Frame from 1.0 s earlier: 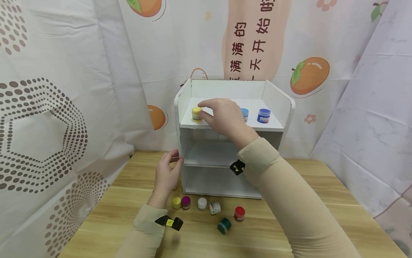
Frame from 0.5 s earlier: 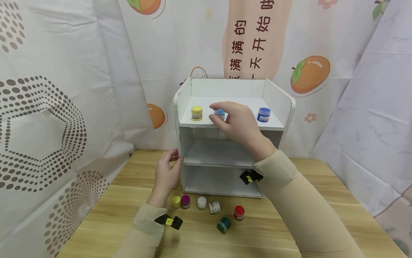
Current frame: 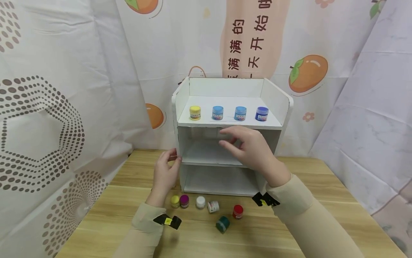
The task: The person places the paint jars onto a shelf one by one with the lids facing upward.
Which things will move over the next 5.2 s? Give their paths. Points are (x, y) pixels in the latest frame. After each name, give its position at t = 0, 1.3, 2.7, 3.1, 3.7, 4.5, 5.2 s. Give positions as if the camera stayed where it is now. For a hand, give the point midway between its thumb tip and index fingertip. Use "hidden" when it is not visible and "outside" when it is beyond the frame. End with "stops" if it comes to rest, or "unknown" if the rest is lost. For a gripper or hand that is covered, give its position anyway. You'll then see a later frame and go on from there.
right hand: (224, 139) (243, 175) (241, 197) (240, 205) (238, 211) (239, 213) (242, 205)

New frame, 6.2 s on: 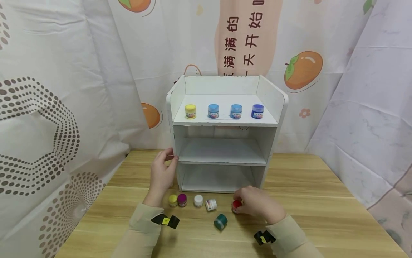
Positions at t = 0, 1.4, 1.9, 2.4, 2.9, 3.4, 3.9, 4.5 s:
red paint jar: (236, 206) (240, 187) (248, 179) (252, 173) (255, 157) stops
right hand: (239, 211) (243, 190) (252, 181) (258, 174) (261, 158) stops

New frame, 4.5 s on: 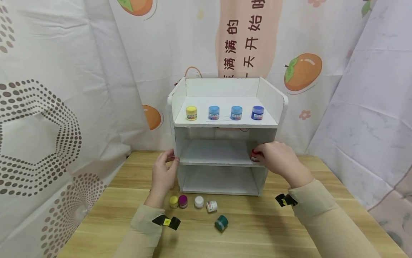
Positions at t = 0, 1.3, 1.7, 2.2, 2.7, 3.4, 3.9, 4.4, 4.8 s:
right hand: (260, 157) (253, 155) (247, 164) (240, 180) (234, 195) (227, 212) (222, 221) (219, 226) (219, 227)

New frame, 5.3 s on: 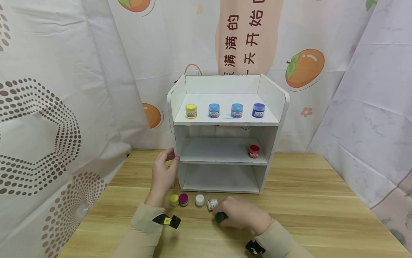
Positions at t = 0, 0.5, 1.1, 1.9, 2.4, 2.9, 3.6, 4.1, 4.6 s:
dark green paint jar: (220, 217) (226, 209) (230, 205) (231, 209) stops
right hand: (221, 224) (225, 212) (231, 208) (233, 207) (240, 206) (235, 212) stops

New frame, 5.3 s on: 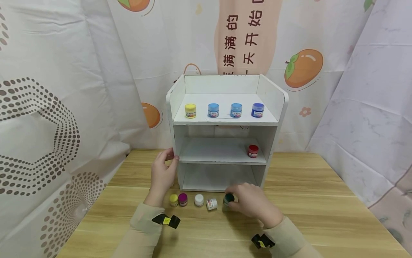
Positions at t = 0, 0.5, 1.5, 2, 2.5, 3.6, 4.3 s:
dark green paint jar: (229, 199) (229, 190) (238, 170) (238, 154) (236, 148) stops
right hand: (231, 202) (231, 192) (242, 171) (243, 154) (239, 149) (235, 150) (235, 149)

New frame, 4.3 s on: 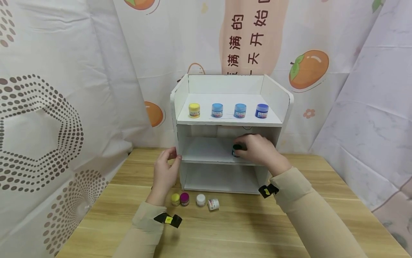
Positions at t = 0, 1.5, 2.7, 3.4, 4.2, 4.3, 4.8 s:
right hand: (238, 149) (238, 167) (226, 186) (218, 200) (214, 209) stops

